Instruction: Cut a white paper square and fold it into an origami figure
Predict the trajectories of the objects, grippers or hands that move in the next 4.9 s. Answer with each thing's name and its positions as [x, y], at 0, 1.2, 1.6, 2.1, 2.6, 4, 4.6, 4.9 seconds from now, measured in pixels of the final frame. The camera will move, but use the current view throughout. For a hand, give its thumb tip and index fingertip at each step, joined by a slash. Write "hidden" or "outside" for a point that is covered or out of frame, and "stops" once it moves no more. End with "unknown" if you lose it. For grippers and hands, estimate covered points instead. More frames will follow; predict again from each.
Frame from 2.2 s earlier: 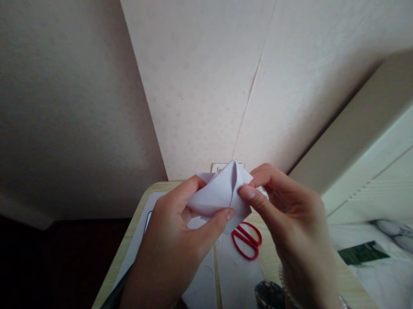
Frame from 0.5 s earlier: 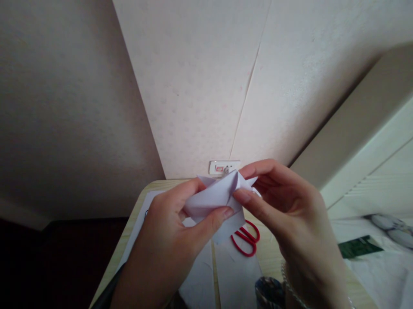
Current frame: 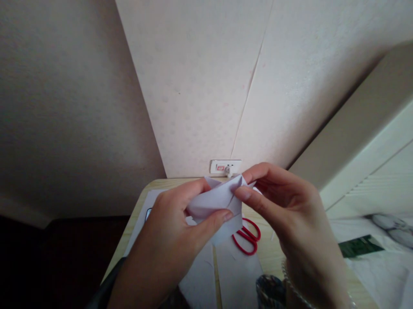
folded white origami paper: [221, 203] [221, 209] [220, 201] [222, 205] [222, 208] [213, 219] stops
left hand: [233, 205]/[229, 202] [237, 213]/[232, 209] [229, 207]/[219, 184] [231, 210]/[223, 196] [232, 190]/[226, 211] [228, 197]/[234, 213] [227, 204]/[232, 220] [227, 203]/[233, 217]
right hand: [228, 191]/[237, 194] [232, 183]/[238, 196] [228, 189]/[242, 198] [239, 180]/[248, 198] [238, 186]/[242, 205] [227, 203]/[236, 211] [228, 206]/[244, 224] [227, 207]/[241, 223]

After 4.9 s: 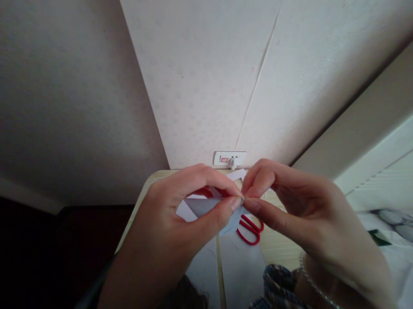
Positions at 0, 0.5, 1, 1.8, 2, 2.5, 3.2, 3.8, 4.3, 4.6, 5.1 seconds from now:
folded white origami paper: [217, 211] [222, 216] [226, 213] [226, 215] [227, 216] [226, 215] [228, 210] [233, 208] [229, 202] [224, 199] [230, 202]
left hand: [235, 193]/[241, 208] [238, 189]/[246, 203] [248, 198]/[244, 187] [248, 197]/[237, 186] [244, 195]/[235, 182] [246, 197]/[236, 180] [238, 185]/[234, 171] [246, 186]/[238, 182] [236, 191]/[233, 164] [229, 188]/[225, 161] [238, 190]/[233, 161]
right hand: [234, 197]/[250, 214] [238, 198]/[254, 213] [240, 189]/[248, 202] [237, 186]/[252, 205] [237, 187]/[240, 202] [236, 183]/[241, 202] [239, 180]/[236, 178] [234, 192]/[256, 207] [231, 186]/[247, 198] [231, 193]/[237, 187] [234, 203]/[250, 208]

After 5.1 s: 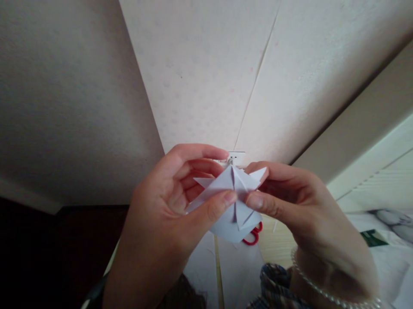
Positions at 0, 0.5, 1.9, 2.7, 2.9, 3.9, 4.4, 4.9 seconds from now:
folded white origami paper: [227, 199] [232, 191] [227, 185] [228, 180] [227, 178] [217, 167] [208, 161] [220, 174]
left hand: [236, 188]/[230, 159] [235, 186]/[228, 156] [235, 187]/[230, 159] [243, 151]/[222, 125] [249, 154]/[227, 128] [226, 176]/[212, 150] [219, 166]/[194, 134] [222, 182]/[201, 131]
right hand: [231, 200]/[248, 205] [238, 185]/[252, 203] [234, 188]/[257, 205] [230, 192]/[254, 205] [230, 190]/[257, 204] [237, 178]/[240, 170] [236, 184]/[231, 174] [242, 184]/[245, 184]

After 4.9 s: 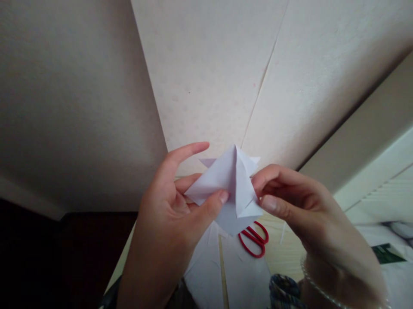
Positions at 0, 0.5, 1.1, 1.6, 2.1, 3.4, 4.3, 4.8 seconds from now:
folded white origami paper: [228, 186] [234, 190] [236, 192] [235, 194] [235, 195] [227, 188] stops
left hand: [231, 194]/[211, 146] [235, 199]/[218, 151] [244, 199]/[224, 155] [238, 203]/[225, 158] [237, 204]/[224, 160] [235, 196]/[219, 157] [239, 194]/[223, 165] [243, 195]/[227, 167]
right hand: [250, 197]/[253, 197] [257, 205]/[257, 205] [252, 216]/[257, 212] [242, 220]/[257, 211] [244, 211]/[253, 210] [235, 206]/[246, 216] [239, 199]/[253, 201] [241, 196]/[251, 196]

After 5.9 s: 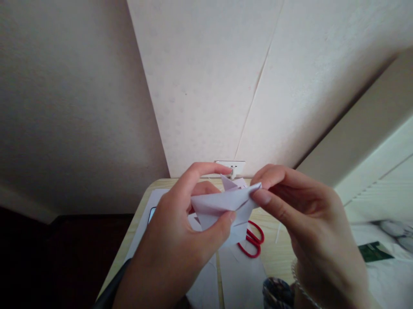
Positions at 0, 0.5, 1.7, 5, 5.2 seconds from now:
folded white origami paper: [225, 209] [229, 200] [225, 160] [194, 188] [193, 187]
left hand: [237, 205]/[234, 176] [241, 203]/[222, 158] [218, 173]/[195, 144] [183, 192]/[193, 182] [183, 195]/[194, 183]
right hand: [244, 191]/[257, 203] [234, 201]/[242, 200] [219, 197]/[233, 205] unknown

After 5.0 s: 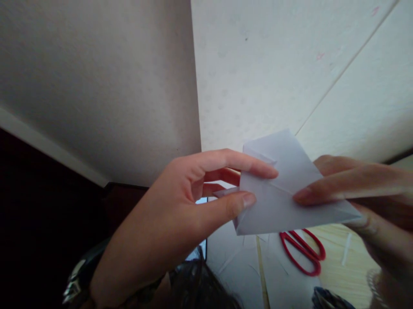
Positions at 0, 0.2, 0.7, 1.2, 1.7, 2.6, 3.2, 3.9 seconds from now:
folded white origami paper: [283, 189] [282, 188] [302, 168] [371, 160] outside [378, 180] [347, 163] [373, 178]
left hand: [255, 191]/[286, 178] [255, 196]/[289, 180] [275, 184]/[314, 164] [358, 184]/[384, 157] [359, 186]/[384, 163] [343, 230]/[376, 170] [373, 208]/[364, 153] [343, 219]/[411, 177]

